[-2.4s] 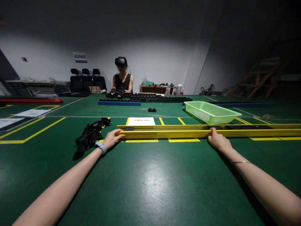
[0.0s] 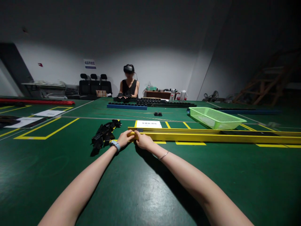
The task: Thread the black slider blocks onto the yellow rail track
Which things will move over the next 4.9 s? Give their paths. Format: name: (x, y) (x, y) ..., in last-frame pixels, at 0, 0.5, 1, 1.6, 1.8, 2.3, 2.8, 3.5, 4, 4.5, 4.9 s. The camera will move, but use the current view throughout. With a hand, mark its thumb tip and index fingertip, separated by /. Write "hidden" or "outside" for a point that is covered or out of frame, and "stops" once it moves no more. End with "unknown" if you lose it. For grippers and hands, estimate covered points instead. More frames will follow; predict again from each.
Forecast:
black slider block: (139, 130) (142, 130) (148, 130) (155, 131) (157, 130) (161, 131) (165, 131) (174, 131) (182, 131) (187, 131) (191, 131)
right hand: (137, 140)/(135, 131) (139, 140)/(138, 131) (146, 141)/(145, 131) (154, 141)/(152, 131) (157, 141)/(154, 131) (162, 141)/(158, 132) (166, 141)/(162, 132) (175, 141)/(171, 132) (184, 140)/(179, 133) (189, 140)/(185, 133) (193, 140)/(189, 133)

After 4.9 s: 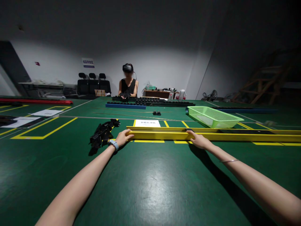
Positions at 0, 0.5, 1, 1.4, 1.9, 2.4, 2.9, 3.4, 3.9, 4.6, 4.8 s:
yellow rail track: (213, 136) (212, 135) (213, 135) (213, 134) (211, 135) (210, 135) (209, 135) (209, 135) (212, 136) (218, 135) (221, 135)
black slider block: (190, 130) (195, 130) (199, 131) (205, 131) (210, 130) (215, 131) (217, 131) (217, 131) hidden hidden hidden
left hand: (134, 135)/(133, 134) (134, 135)/(133, 133) (134, 135)/(133, 133) (134, 135)/(133, 133) (134, 135)/(133, 133) (134, 135)/(133, 133) (134, 135)/(133, 134) (130, 135)/(130, 134) (136, 136)/(135, 136) (149, 136)/(150, 134) (138, 125)/(139, 123)
right hand: (191, 139)/(187, 132) (196, 139)/(192, 132) (200, 139)/(196, 132) (205, 139)/(202, 132) (210, 139)/(208, 133) (215, 139)/(213, 133) (218, 139)/(215, 134) (218, 139)/(216, 134) (189, 132)/(187, 126) (149, 131)/(149, 134) (149, 132)/(150, 135)

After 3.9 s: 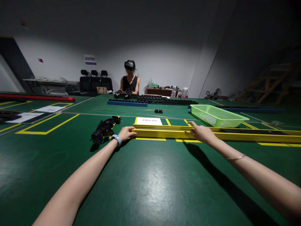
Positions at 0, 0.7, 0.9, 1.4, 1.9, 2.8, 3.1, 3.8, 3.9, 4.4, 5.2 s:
yellow rail track: (216, 134) (223, 134) (225, 133) (223, 133) (222, 133) (221, 133) (221, 133) (221, 134) (221, 134) (220, 134) (214, 133)
black slider block: hidden hidden hidden hidden (115, 119) (131, 117) (134, 121) (135, 127) (136, 127) (139, 129) (143, 129)
left hand: (137, 133)/(137, 133) (150, 134)/(152, 131) (139, 122)/(141, 120) (117, 124)/(114, 121) (115, 123)/(115, 121) (127, 115)/(127, 113) (131, 119)/(134, 118) (139, 126)/(139, 123) (140, 128)/(139, 124) (144, 132)/(144, 128) (147, 133)/(147, 127)
right hand: (191, 131)/(189, 124) (150, 129)/(151, 132) stops

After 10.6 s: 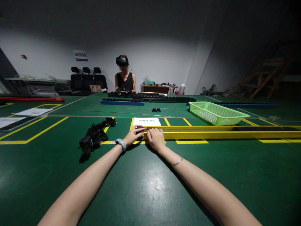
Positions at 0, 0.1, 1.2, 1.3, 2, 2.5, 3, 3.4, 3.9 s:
left hand: (144, 133)/(146, 129) (144, 133)/(146, 129) (144, 134)/(142, 124) (143, 134)/(142, 125) (143, 138)/(142, 122) (142, 139)/(144, 124) (142, 137)/(145, 131) stops
right hand: (148, 132)/(149, 135) (148, 132)/(149, 135) (149, 132)/(148, 133) (149, 132)/(148, 131) (143, 139)/(138, 130) stops

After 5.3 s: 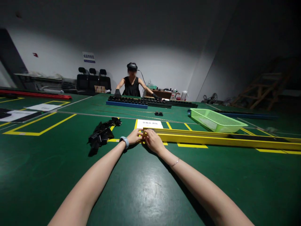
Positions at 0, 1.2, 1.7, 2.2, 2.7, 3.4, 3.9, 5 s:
yellow rail track: (221, 139) (216, 140) (217, 140) (216, 140) (215, 140) stops
black slider block: (146, 131) (152, 131) (159, 131) (164, 131) (169, 132) (175, 132) (180, 133) (194, 133)
right hand: (147, 138)/(143, 132) (153, 136)/(150, 130) (161, 137)/(157, 131) (166, 137)/(162, 131) (171, 137)/(167, 131) (176, 138)/(173, 132) (181, 138)/(177, 133) (194, 138)/(192, 136)

